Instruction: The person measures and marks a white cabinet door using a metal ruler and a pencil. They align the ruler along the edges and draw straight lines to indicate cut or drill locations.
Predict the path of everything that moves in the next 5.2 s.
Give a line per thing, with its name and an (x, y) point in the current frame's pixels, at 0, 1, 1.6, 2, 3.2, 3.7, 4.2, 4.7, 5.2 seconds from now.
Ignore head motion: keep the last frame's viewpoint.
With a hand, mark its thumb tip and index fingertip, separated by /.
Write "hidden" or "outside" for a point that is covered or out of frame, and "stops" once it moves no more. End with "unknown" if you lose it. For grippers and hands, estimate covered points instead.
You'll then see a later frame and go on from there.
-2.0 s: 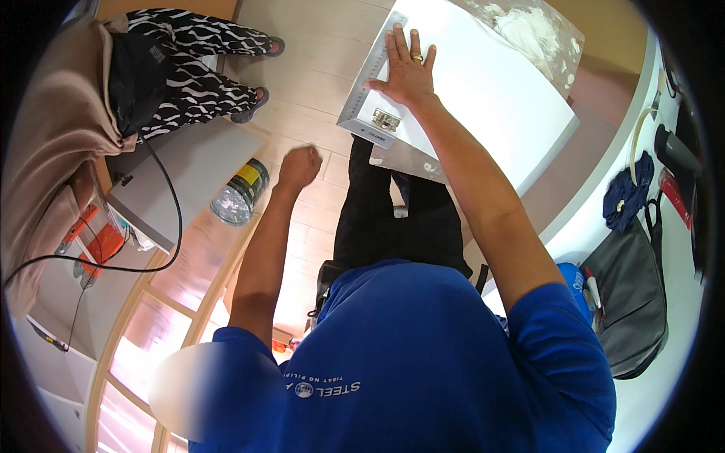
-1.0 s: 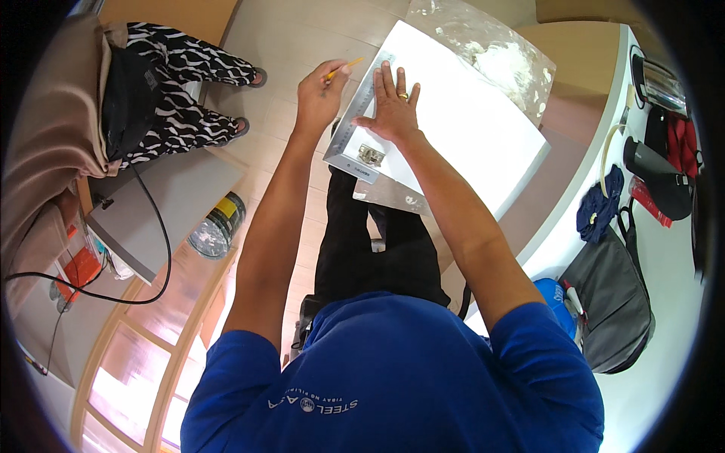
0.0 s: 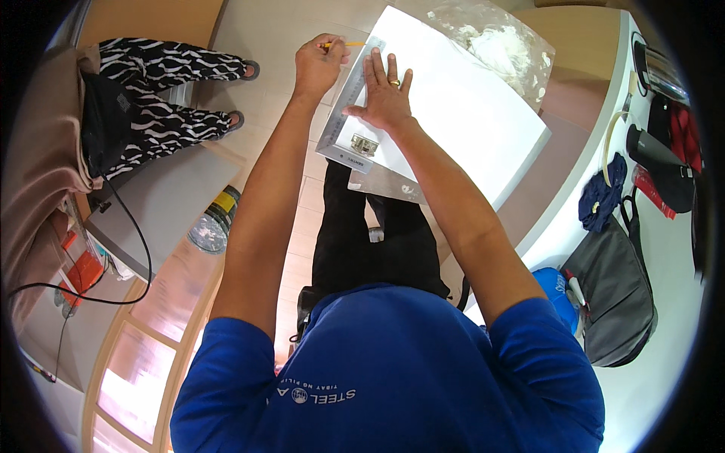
metal L-shaped ruler (try square): (343, 101) hidden hidden (340, 112) (343, 105) (344, 106) (344, 107) (340, 103) (413, 9)
yellow pencil: (343, 44) (311, 102) (301, 131) (304, 122) (315, 92) (339, 45) (290, 191) (295, 147) (320, 27)
left hand: (342, 41)/(344, 44) (304, 101)/(313, 101) (292, 128)/(300, 128) (294, 124)/(302, 123) (308, 90)/(317, 90) (333, 43)/(340, 46) (288, 181)/(291, 187) (312, 152)/(317, 156) (362, 24)/(358, 38)

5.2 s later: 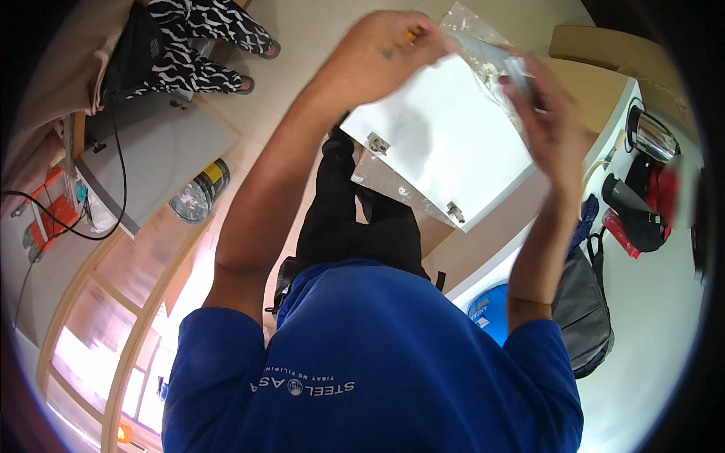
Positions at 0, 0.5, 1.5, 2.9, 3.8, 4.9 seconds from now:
metal L-shaped ruler (try square): (481, 51) (447, 72) (416, 70) (410, 68) stops
yellow pencil: (411, 36) (360, 104) hidden hidden hidden hidden
left hand: (447, 49)/(432, 55) (372, 111)/(365, 92) (377, 127)/(375, 102) stops
right hand: (509, 87)/(511, 51) (490, 44)/(483, 38) (446, 39)/(448, 32) (442, 35)/(442, 31) (440, 43)/(441, 31) (438, 43)/(442, 31)

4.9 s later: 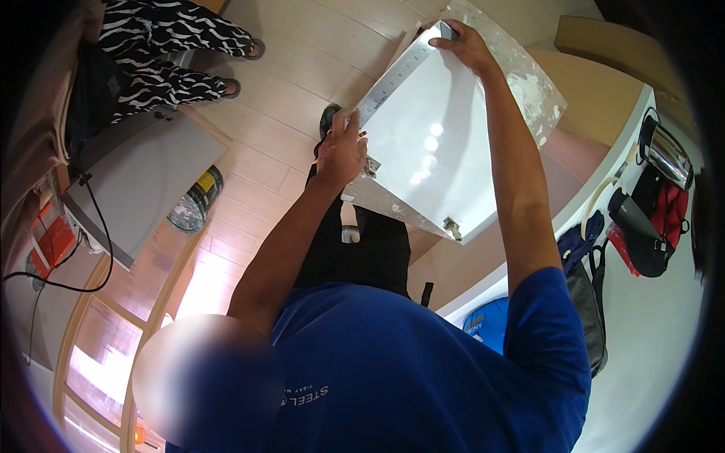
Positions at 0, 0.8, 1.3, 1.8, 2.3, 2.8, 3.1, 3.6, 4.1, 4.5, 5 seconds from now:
metal L-shaped ruler (try square): (399, 72) (399, 76) (399, 68) (398, 66) (399, 68) (396, 73) (390, 75) (403, 80) (401, 74) (413, 57) (416, 55)
yellow pencil: hidden hidden (360, 136) (359, 136) (359, 137) (338, 133) (324, 131) (302, 128) (339, 96) (397, 60) (407, 52)
left hand: (363, 141)/(356, 112) (361, 144)/(357, 116) (360, 140)/(355, 112) (357, 140)/(356, 112) (358, 140)/(356, 112) (352, 147)/(353, 117) (325, 142)/(319, 127) (291, 112)/(297, 119) (348, 105)/(343, 88) (400, 72)/(401, 54) (409, 62)/(412, 47)
right hand: (430, 42)/(435, 27) (429, 46)/(439, 28) (419, 52)/(438, 25) (419, 52)/(438, 25) (420, 53)/(437, 26) (420, 51)/(440, 23) (420, 50)/(440, 23) (426, 53)/(444, 29) (427, 54)/(446, 32) (423, 54)/(439, 28) (420, 54)/(438, 28)

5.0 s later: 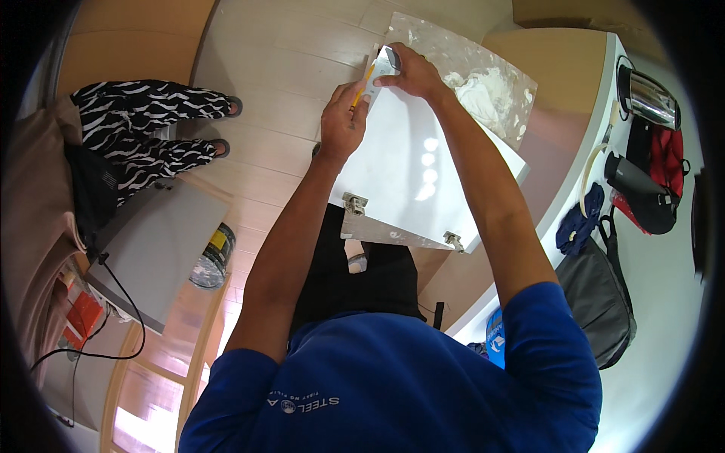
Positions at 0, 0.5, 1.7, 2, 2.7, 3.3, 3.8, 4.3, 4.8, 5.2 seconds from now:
metal L-shaped ruler (try square): (373, 86) (361, 102) stops
yellow pencil: (361, 88) (334, 96) (313, 145) (318, 140) (331, 145) (327, 146) (326, 147) (339, 109) (338, 118) (356, 80)
left hand: (366, 97)/(365, 82) (337, 106)/(336, 91) (316, 154)/(314, 138) (324, 147)/(322, 132) (335, 153)/(334, 139) (328, 155)/(329, 142) (325, 155)/(327, 144) (338, 115)/(340, 105) (334, 124)/(339, 114) (355, 85)/(358, 76)

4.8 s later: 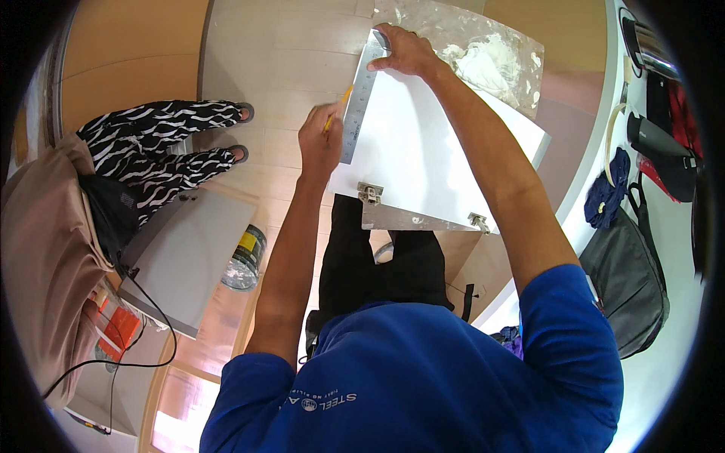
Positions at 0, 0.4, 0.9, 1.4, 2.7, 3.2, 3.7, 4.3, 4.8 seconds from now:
metal L-shaped ruler (try square): (360, 95) (361, 93) (365, 92) (361, 94) (363, 96) (361, 93) (467, 142) (482, 214) (515, 222)
yellow pencil: (339, 109) (350, 68) (354, 62) (348, 72) (351, 64) (287, 169) (299, 296) (295, 243) (298, 266)
left hand: (336, 116)/(339, 105) (349, 73)/(351, 64) (351, 70)/(353, 61) (345, 81)/(348, 73) (351, 69)/(353, 64) (286, 178)/(291, 170) (293, 292)/(296, 293) (298, 249)/(298, 240) (295, 260)/(295, 263)
right hand: (372, 68)/(375, 29) (372, 66)/(378, 28) (372, 66)/(375, 26) (371, 68)/(375, 28) (373, 68)/(379, 28) (373, 64)/(377, 26) (505, 106)/(502, 81) (511, 235)/(500, 222) (526, 255)/(517, 244)

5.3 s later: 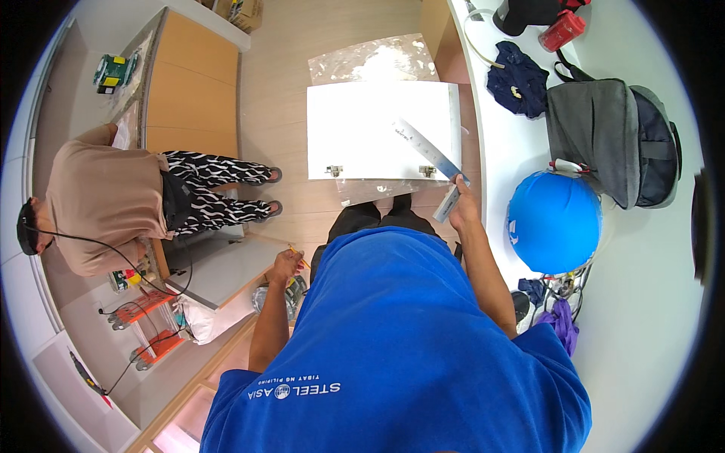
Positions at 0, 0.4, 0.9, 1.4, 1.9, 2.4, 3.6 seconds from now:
metal L-shaped ruler (try square): (436, 156) (437, 147) (447, 132) (453, 126) (498, 98) (533, 94) hidden
yellow pencil: (298, 256) (297, 261) (299, 243) (297, 245) (294, 247) (377, 171) hidden
left hand: (302, 251)/(301, 259) (301, 257)/(299, 262) (305, 234)/(300, 244) (301, 249)/(297, 257) (301, 232)/(296, 242) (393, 170)/(373, 171) (381, 175)/(377, 181)
right hand: (459, 174)/(453, 176) (463, 181)/(456, 181) (473, 167)/(464, 165) (475, 166)/(468, 166) (514, 136)/(510, 140) (546, 125)/(541, 137) (472, 138)/(479, 126)

